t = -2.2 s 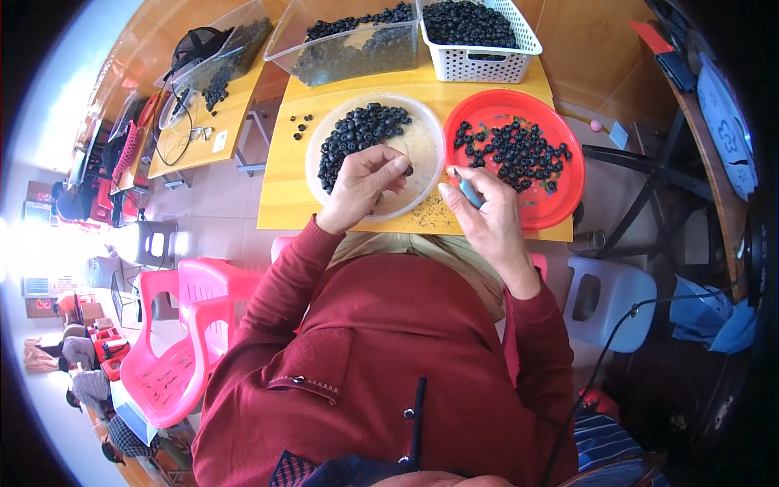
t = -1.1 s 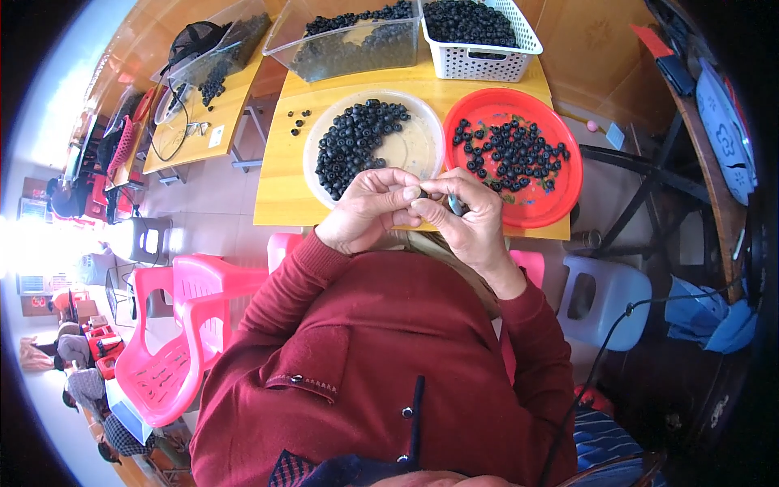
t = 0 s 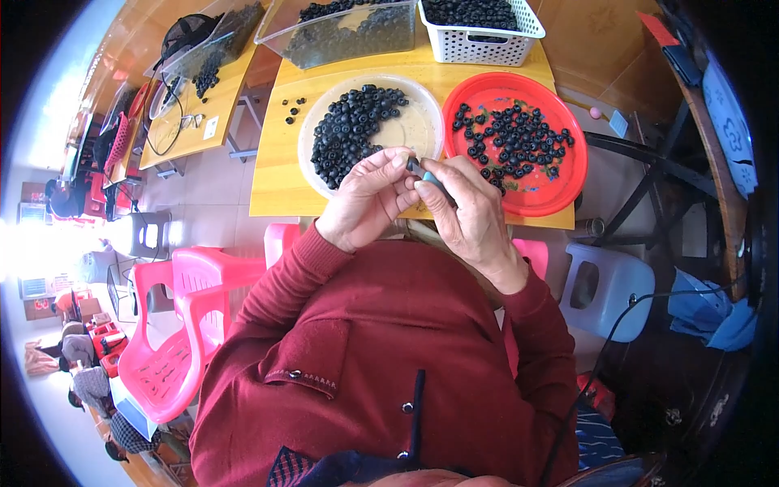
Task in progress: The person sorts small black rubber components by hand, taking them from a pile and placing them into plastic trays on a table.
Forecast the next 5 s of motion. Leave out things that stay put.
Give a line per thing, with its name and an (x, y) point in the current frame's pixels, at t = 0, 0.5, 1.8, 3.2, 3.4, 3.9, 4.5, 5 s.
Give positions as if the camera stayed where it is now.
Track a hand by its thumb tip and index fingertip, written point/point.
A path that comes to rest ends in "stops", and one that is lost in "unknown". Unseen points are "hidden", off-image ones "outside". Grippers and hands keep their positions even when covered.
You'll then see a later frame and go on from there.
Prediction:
teal-handled trimming knife: (436, 184) (434, 184) (453, 192) (494, 168) (495, 169) (492, 169) (452, 176) (450, 171)
small black rubber cap: (411, 163) (413, 166) (430, 176) hidden hidden hidden hidden hidden
small black rubber cap: hidden hidden hidden (406, 131) (408, 136) (411, 140) (426, 158) (417, 156)
left hand: (393, 159)/(408, 152) (396, 160)/(409, 156) (410, 170)/(420, 164) (397, 137)/(401, 125) (404, 143)/(405, 132) (407, 142)/(411, 137) (409, 152)/(423, 150) (400, 155)/(413, 150)
right hand: (423, 184)/(426, 161) (420, 187)/(426, 162) (427, 188)/(433, 155) (471, 157)/(480, 141) (469, 158)/(481, 142) (466, 158)/(475, 143) (425, 170)/(431, 155) (430, 166)/(438, 146)

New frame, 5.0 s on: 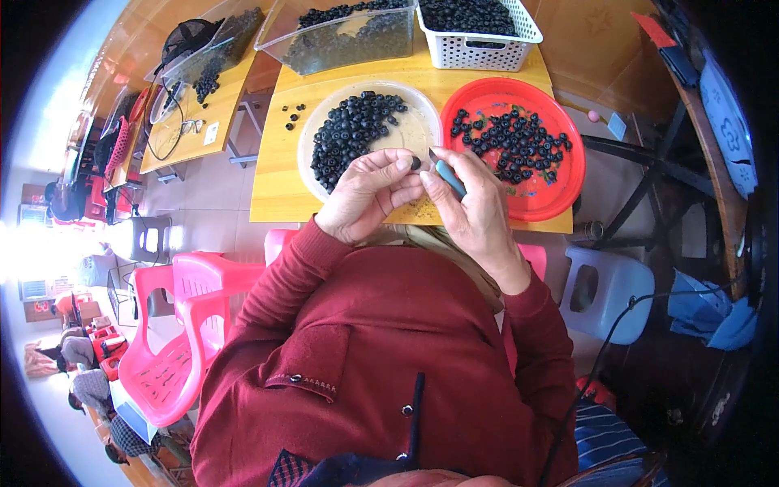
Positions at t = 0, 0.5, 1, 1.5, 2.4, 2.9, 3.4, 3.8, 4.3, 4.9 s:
teal-handled trimming knife: (448, 177) (432, 181) (438, 183) (432, 188) (449, 175) (441, 198) (509, 162) (497, 167) (489, 171) (481, 180)
small black rubber cap: (415, 162) (412, 162) (409, 173) (408, 170) (405, 179) (415, 183) hidden hidden hidden hidden
small black rubber cap: hidden hidden hidden hidden hidden hidden hidden (381, 157) (385, 160) (400, 156)
left hand: (399, 161)/(411, 156) (395, 161)/(408, 154) (394, 171)/(407, 165) (390, 169)/(401, 162) (391, 176)/(400, 170) (399, 175)/(408, 167) (371, 170)/(368, 157) (375, 167)/(376, 154) (381, 167)/(384, 153) (397, 164)/(401, 150)
right hand: (429, 172)/(436, 152) (421, 183)/(424, 161) (424, 187)/(423, 164) (418, 194)/(422, 167) (435, 173)/(436, 155) (415, 199)/(412, 164) (487, 155)/(503, 132) (471, 158)/(481, 142) (462, 162)/(471, 148) (454, 166)/(461, 154)

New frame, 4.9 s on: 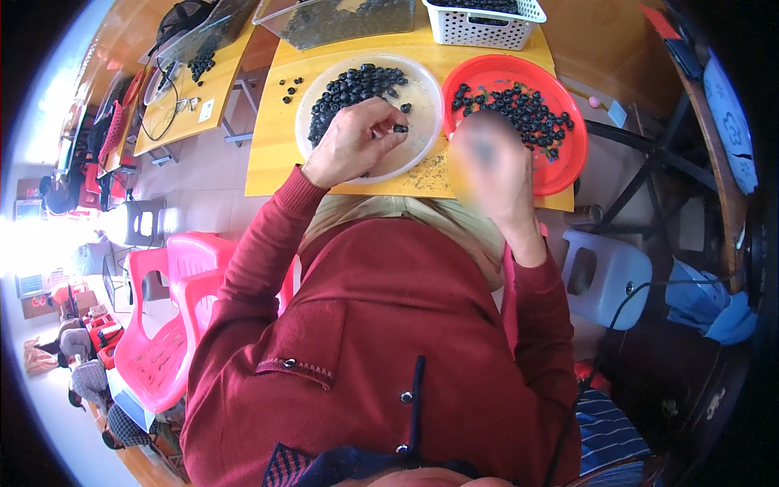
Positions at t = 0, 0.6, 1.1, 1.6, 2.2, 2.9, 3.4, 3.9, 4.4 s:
teal-handled trimming knife: (483, 152) (471, 152) (454, 152) (436, 156) (432, 157) (455, 141) (450, 162) (452, 161) (464, 155)
small black rubber cap: (400, 128) (403, 124) (406, 129) (409, 133) (412, 140) (407, 146) (416, 149) (419, 152) (422, 157)
left hand: (398, 136)/(401, 122) (401, 136)/(403, 123) (386, 127)/(398, 119) (388, 132)/(401, 124) (392, 137)/(408, 132) (390, 141)/(404, 138) (398, 143)/(407, 140) (401, 144)/(410, 138) (409, 150)/(416, 147)
right hand: (456, 137)/(463, 126) (445, 143)/(451, 130) (434, 147)/(437, 130) (424, 154)/(424, 135) (419, 161)/(424, 137) (446, 137)/(446, 123) (416, 158)/(422, 139) (420, 157)/(418, 151) (430, 153)/(423, 152)

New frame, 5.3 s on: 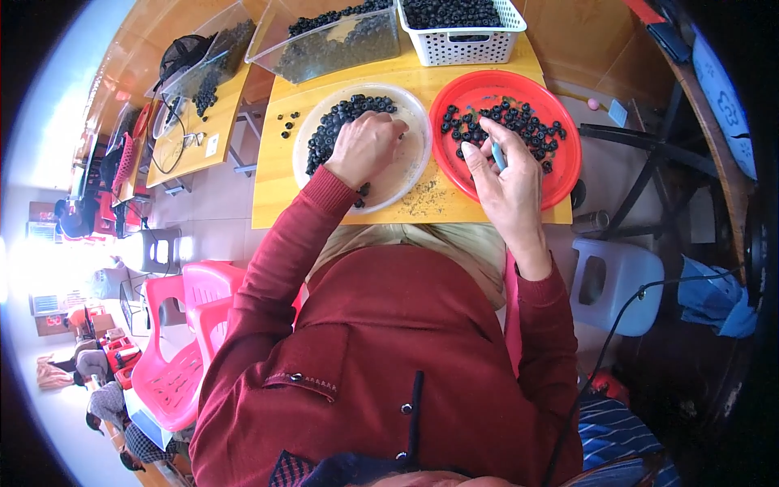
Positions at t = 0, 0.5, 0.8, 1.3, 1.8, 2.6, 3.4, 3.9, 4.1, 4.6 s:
teal-handled trimming knife: (498, 155) (484, 164) (457, 177) (424, 183) (421, 184) (438, 169) (495, 157) (490, 168) (488, 170) (483, 172)
small black rubber cap: (400, 134) (399, 160) (398, 160) (396, 161) (399, 167) (390, 171) hidden hidden hidden hidden
left hand: (397, 139)/(398, 127) (397, 167)/(393, 158) (388, 160)/(391, 156) (378, 158)/(393, 152) (383, 164)/(394, 160) (377, 164)/(386, 167) (371, 171)/(367, 161) (369, 193)/(366, 178) (368, 193)/(366, 180) (371, 186)/(372, 177)
right hand: (466, 145)/(482, 124) (451, 159)/(461, 144) (429, 175)/(436, 156) (412, 184)/(415, 163) (410, 188)/(413, 167) (424, 171)/(427, 154) (469, 150)/(483, 127) (461, 156)/(469, 141) (458, 157)/(466, 144) (454, 158)/(461, 146)

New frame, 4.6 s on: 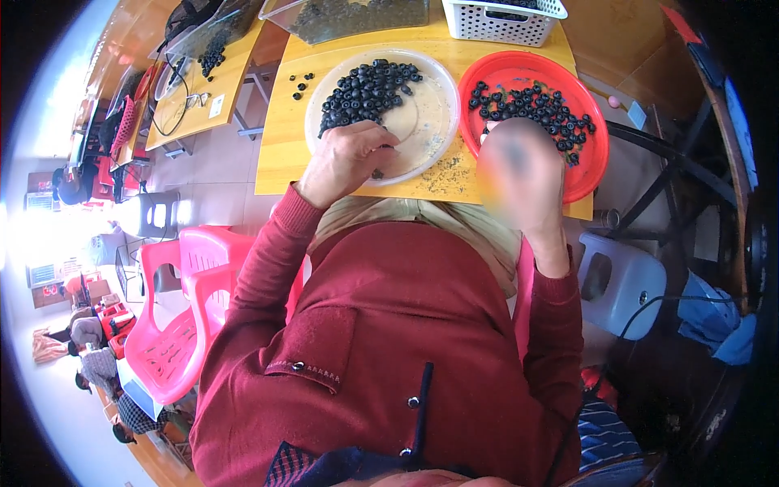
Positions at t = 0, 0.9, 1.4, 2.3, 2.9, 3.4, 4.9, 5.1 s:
teal-handled trimming knife: (514, 156) (450, 165) (437, 173) (438, 180) (444, 177) (475, 170) (490, 161) (478, 163)
small black rubber cap: (390, 152) (405, 148) (410, 157) (408, 159) (409, 164) (448, 151) hidden hidden
left hand: (388, 157)/(391, 147) (390, 151)/(396, 136) (396, 158)/(402, 146) (398, 164)/(393, 147) (399, 167)/(392, 150) (404, 167)/(403, 151) (389, 147)/(395, 132) (385, 143)/(392, 127)
right hand: (485, 138)/(493, 126) (430, 166)/(436, 145) (423, 174)/(425, 160) (420, 182)/(423, 162) (423, 180)/(425, 156) (448, 164)/(456, 138) (464, 150)/(471, 137) (454, 157)/(460, 141)

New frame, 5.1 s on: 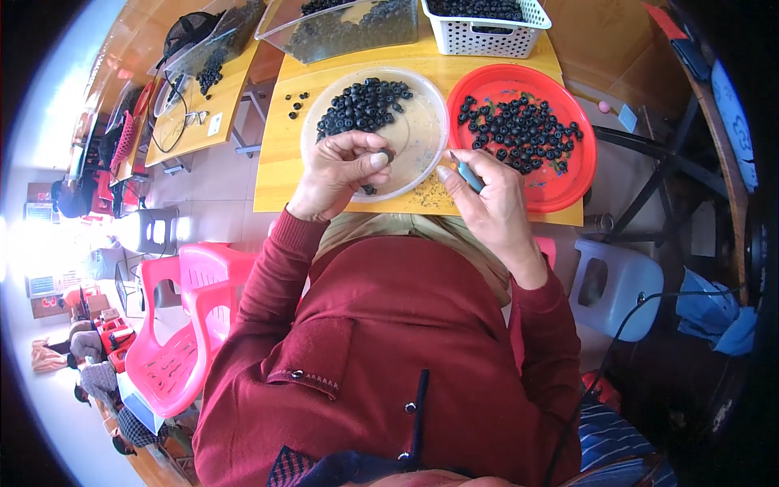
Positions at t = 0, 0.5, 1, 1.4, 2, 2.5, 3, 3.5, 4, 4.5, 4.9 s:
teal-handled trimming knife: (467, 175) (436, 181) (427, 185) (425, 184) (433, 179) (443, 191) (517, 156) (514, 159) (501, 165) (454, 181) (444, 176)
small black rubber cap: (388, 155) (398, 157) (406, 165) (405, 164) (401, 171) (402, 168) hidden hidden hidden hidden hidden
small black rubber cap: hidden hidden (385, 143) (385, 143) (385, 143) (385, 143) (385, 143) (385, 144) (397, 147) (396, 148) (407, 159)
left hand: (377, 159)/(383, 144) (381, 157)/(389, 147) (387, 164)/(397, 154) (387, 162)/(399, 155) (384, 168)/(398, 160) (385, 165)/(399, 157) (384, 165)/(389, 153) (382, 150)/(383, 137) (392, 157)/(394, 144) (384, 151)/(388, 138) (390, 161)/(400, 147)
right hand: (443, 171)/(449, 155) (418, 182)/(423, 160) (414, 187)/(414, 159) (411, 190)/(413, 158) (421, 179)/(422, 153) (411, 187)/(413, 154) (484, 143)/(495, 126) (487, 144)/(497, 129) (474, 150)/(483, 136) (429, 176)/(434, 161) (425, 176)/(432, 157)

